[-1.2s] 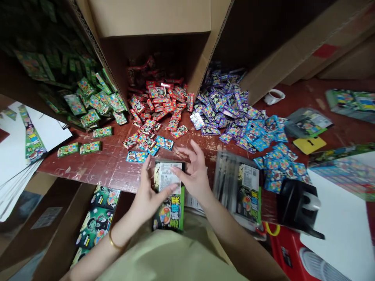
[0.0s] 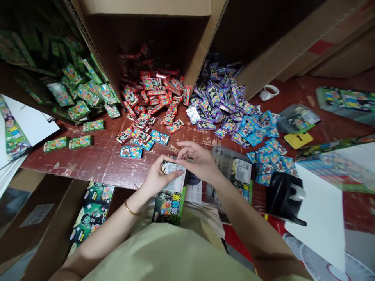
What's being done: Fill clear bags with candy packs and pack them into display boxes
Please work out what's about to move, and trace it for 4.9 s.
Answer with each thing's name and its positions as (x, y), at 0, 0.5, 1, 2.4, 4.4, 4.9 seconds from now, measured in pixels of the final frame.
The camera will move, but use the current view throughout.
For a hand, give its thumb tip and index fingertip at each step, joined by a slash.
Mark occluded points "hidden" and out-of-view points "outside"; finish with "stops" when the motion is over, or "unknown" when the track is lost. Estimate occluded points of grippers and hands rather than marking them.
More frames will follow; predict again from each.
clear candy bag with black and green printed card: (171, 194) (171, 195) (181, 157) (177, 194) (215, 179) outside
left hand: (183, 172)/(175, 164) (182, 173)/(170, 161) (147, 169)/(155, 154) (174, 163)/(173, 161) unknown
right hand: (177, 161)/(177, 146) (173, 164)/(173, 154) (205, 152)/(210, 134) (187, 165)/(192, 150) (211, 196)/(214, 177) outside

